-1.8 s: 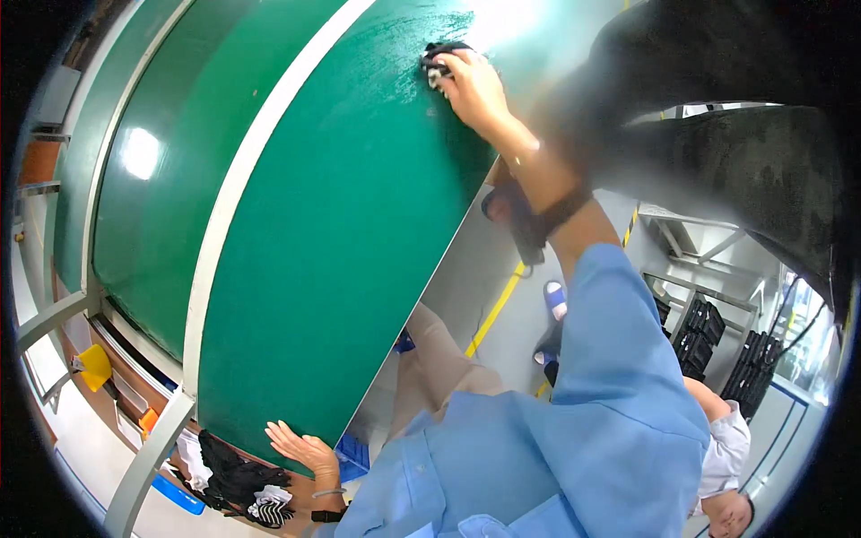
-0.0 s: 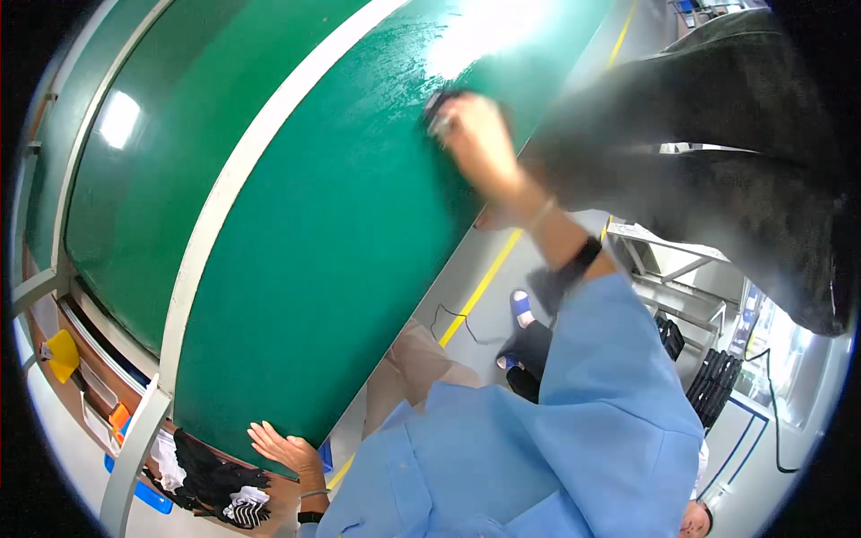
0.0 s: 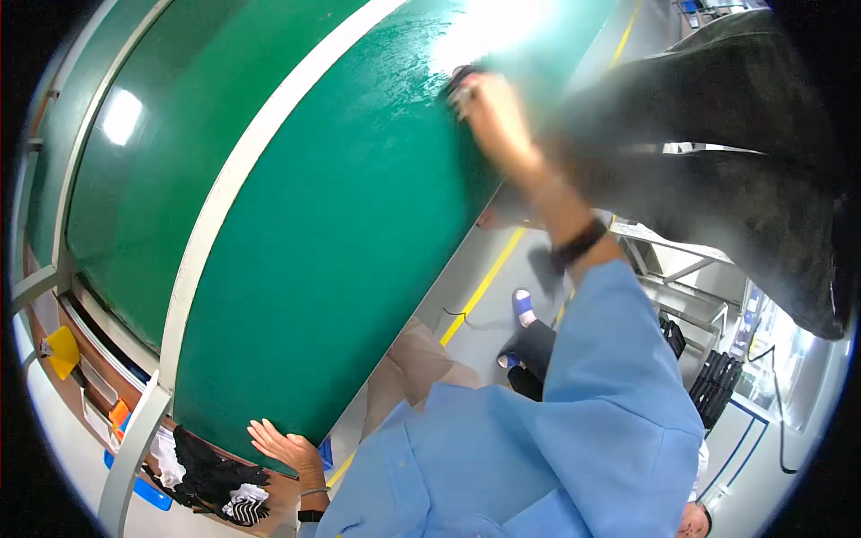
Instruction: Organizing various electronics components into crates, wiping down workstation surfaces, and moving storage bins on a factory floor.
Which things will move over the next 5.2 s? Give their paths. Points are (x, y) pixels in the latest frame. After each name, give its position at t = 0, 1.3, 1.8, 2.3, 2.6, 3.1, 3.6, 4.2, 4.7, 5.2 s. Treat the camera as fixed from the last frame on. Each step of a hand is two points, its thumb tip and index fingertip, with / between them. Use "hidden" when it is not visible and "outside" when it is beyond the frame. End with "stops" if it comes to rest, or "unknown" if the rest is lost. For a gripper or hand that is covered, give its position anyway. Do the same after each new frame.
black and white striped rag: (461, 89) (350, 385) (304, 447) (293, 443) (290, 439) (290, 439) (297, 441) (290, 468) (287, 481) (275, 495)
left hand: (287, 433)/(264, 419) (405, 515)/(402, 511) (454, 501)/(453, 495) (390, 534)/(388, 530) (350, 532)/(346, 527) (300, 487)/(292, 481) (294, 446)/(286, 438) (278, 462)/(285, 459) (276, 477)/(279, 477) (273, 487)/(275, 485)
right hand: (468, 98)/(469, 85) (320, 482)/(315, 472) (301, 515)/(306, 518) (288, 501)/(284, 495) (298, 488)/(297, 477) (292, 456)/(282, 444) (298, 446)/(290, 432) (293, 476)/(288, 469) (276, 480)/(278, 470) (274, 504)/(270, 499)

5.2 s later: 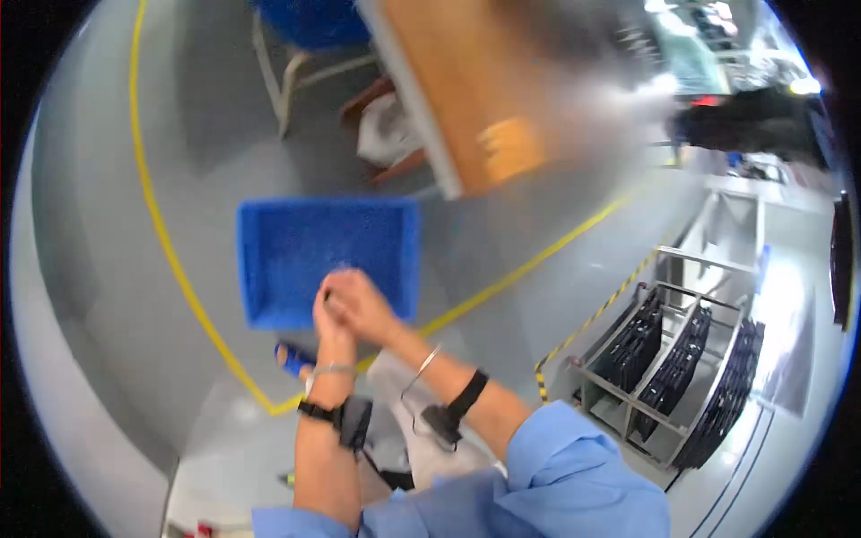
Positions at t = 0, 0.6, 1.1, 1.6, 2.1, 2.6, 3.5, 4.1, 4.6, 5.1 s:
black and white striped rag: (331, 296) (355, 295) hidden hidden hidden (428, 320) (670, 312) (795, 207) (827, 183) hidden
left hand: (329, 285)/(339, 280) (337, 281)/(360, 282) (360, 274)/(383, 269) (391, 260)/(394, 254) (399, 253)/(397, 243) (441, 319)/(446, 298) (679, 310)/(681, 270) (776, 213)/(758, 186) (645, 119)/(637, 116) (656, 117)/(643, 101)
right hand: (339, 298)/(335, 284) (338, 299)/(341, 290) (356, 341)/(361, 322) (354, 305)/(368, 297) (377, 312)/(385, 310) (455, 258)/(446, 250) (737, 304)/(704, 285) (808, 212)/(801, 201) unknown

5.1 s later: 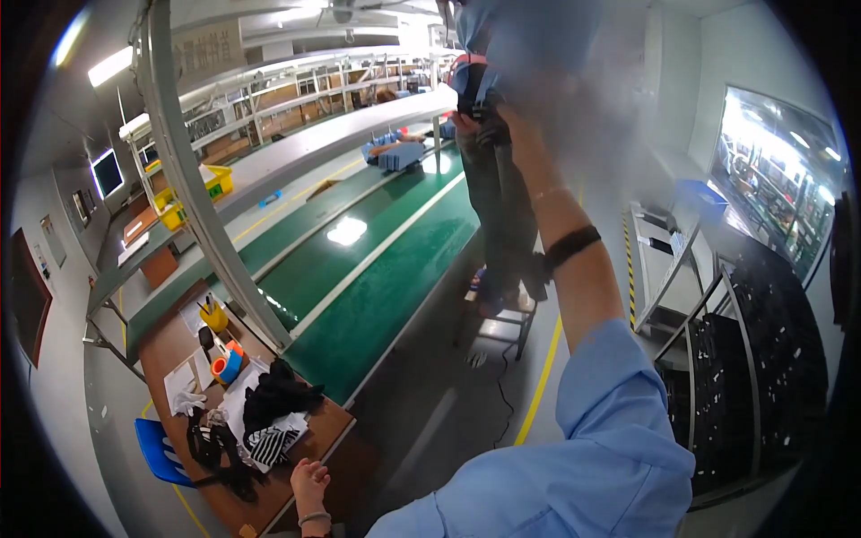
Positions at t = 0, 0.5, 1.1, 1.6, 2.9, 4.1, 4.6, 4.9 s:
black and white striped rag: (495, 124) (565, 175) (672, 282) (649, 279) hidden hidden hidden hidden
black and white striped rag: hidden (504, 136) (537, 163) (521, 205) (359, 434) (429, 481) (405, 494) (387, 509)
small striped fabric scrap: (476, 359) (476, 359) (476, 359) (476, 359) (476, 359) (476, 359) (391, 487) (362, 465)
left hand: (309, 467)/(305, 460) (343, 366)/(342, 361) (528, 176)/(508, 148) (508, 195)/(503, 187) (326, 441)/(335, 424) (411, 487)/(408, 477) (392, 506)/(389, 493) (372, 518)/(371, 503)
right hand: (501, 109)/(504, 105) (576, 169)/(572, 162) (684, 276)/(681, 269) (661, 268)/(655, 263) (512, 333)/(510, 329) (455, 433)/(453, 434) (401, 481)/(394, 481) (376, 468)/(371, 470)

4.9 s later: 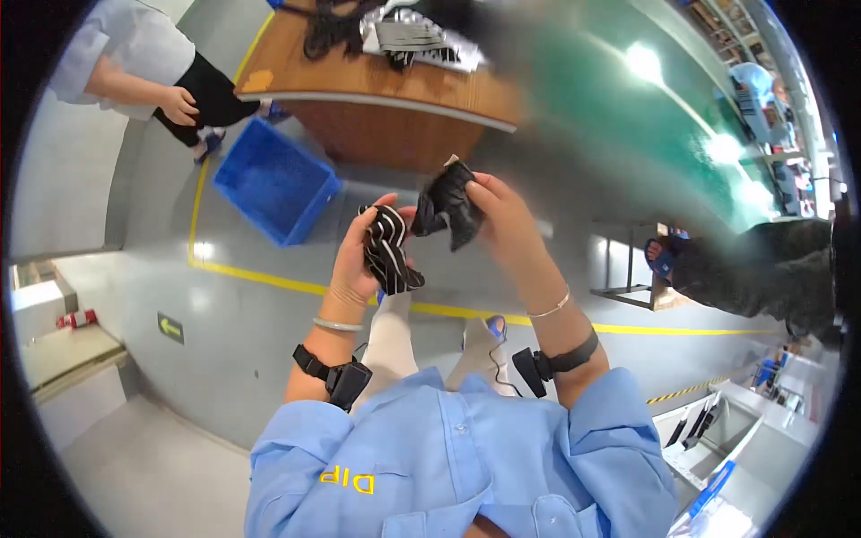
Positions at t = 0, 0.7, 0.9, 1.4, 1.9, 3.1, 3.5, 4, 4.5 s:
black and white striped rag: (401, 242) (315, 159) (374, 174) (387, 95) outside outside stops
small striped fabric scrap: (452, 163) (351, 194) (396, 193) hidden hidden hidden hidden hidden hidden
bundle of black and striped fabric: (437, 27) (437, 27) (437, 27) (437, 27) (437, 27) (455, 13) (427, 7) outside outside
left hand: (366, 212)/(393, 199) (335, 145)/(383, 148) (379, 143)/(425, 154) (377, 107)/(416, 115) (297, 24)/(301, 29) outside outside unknown
right hand: (468, 188)/(459, 181) (379, 230)/(368, 191) (420, 245)/(408, 206) (467, 96)/(457, 82) (334, 16)/outside (497, 21)/(506, 9) (497, 29)/(508, 31) outside outside

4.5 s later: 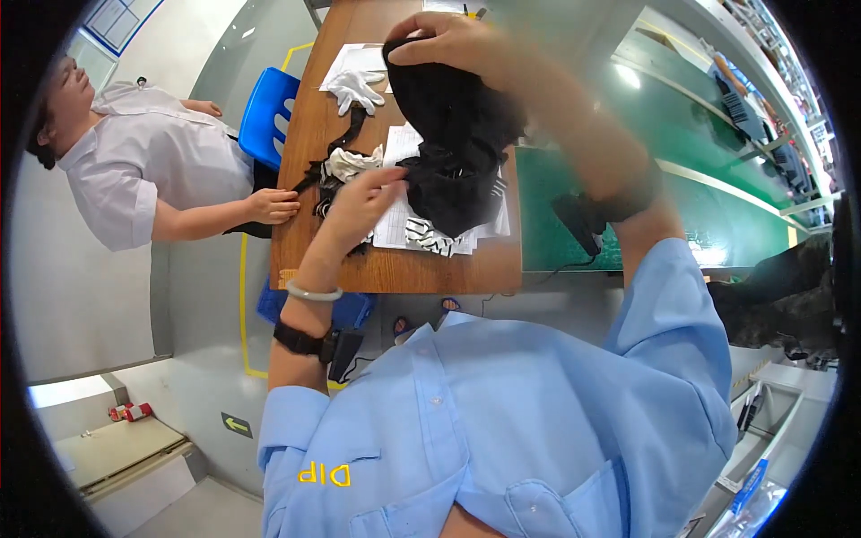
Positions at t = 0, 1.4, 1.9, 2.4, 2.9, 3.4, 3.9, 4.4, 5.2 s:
bundle of black and striped fabric: (455, 141) (430, 167) (437, 180) (429, 200) (425, 204) (432, 194) (447, 225) (436, 222) (436, 222)
plain black rag: hidden hidden hidden hidden (386, 196) (390, 212) (417, 204) (582, 144) (529, 266)
left hand: (389, 187)/(389, 162) (387, 138)/(387, 119) (344, 161)/(350, 132) (341, 183)/(348, 141) (362, 202)/(364, 160) (377, 200)/(370, 161) (373, 200)/(367, 157) (380, 190)/(380, 160) (491, 253)/(508, 233)
right hand: (390, 55)/(389, 36) (426, 120)/(427, 114) (571, 66)/(559, 54) (530, 130)/(518, 123) (388, 209)/(393, 199) (387, 204)/(391, 196) (446, 165)/(438, 158) (663, 99)/(648, 94) (506, 192)/(499, 180)

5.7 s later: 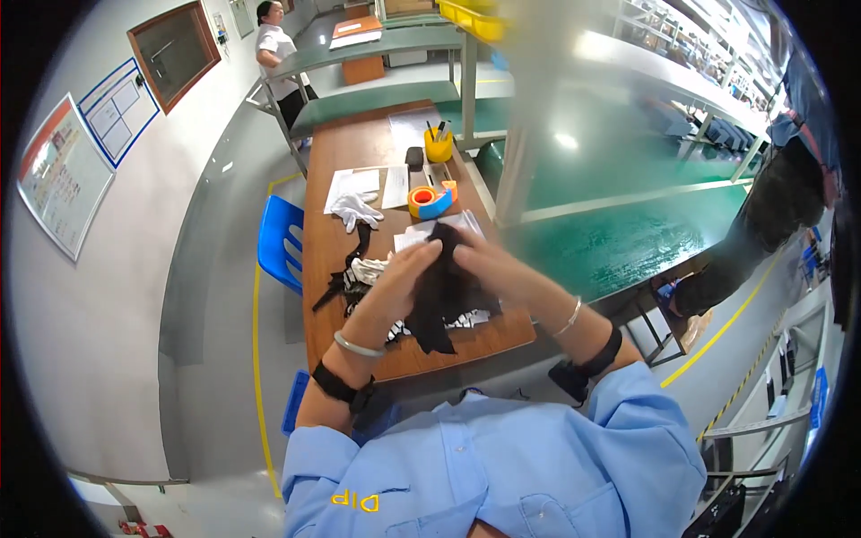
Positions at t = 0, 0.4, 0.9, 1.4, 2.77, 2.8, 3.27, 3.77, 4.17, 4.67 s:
plain black rag: (440, 285) (427, 315) (476, 350) (450, 407) (330, 511) (333, 509) (371, 463) (372, 463) (313, 460) (330, 477)
left hand: (433, 243)/(451, 242) (393, 286)/(417, 276) (442, 332)/(449, 317) (421, 410)/(432, 395) (299, 491)/(322, 484) (300, 491)/(324, 484) (332, 514)/(333, 500) (303, 510)/(316, 506) (304, 537)/(317, 531) outside
right hand: (457, 244)/(440, 233) (419, 278)/(415, 271) (471, 333)/(463, 321) (453, 409)/(440, 391) (324, 494)/(324, 489) (328, 492)/(328, 487) (366, 452)/(371, 447) (364, 456)/(373, 451) (313, 465)/(315, 455) (328, 483)/(325, 477)

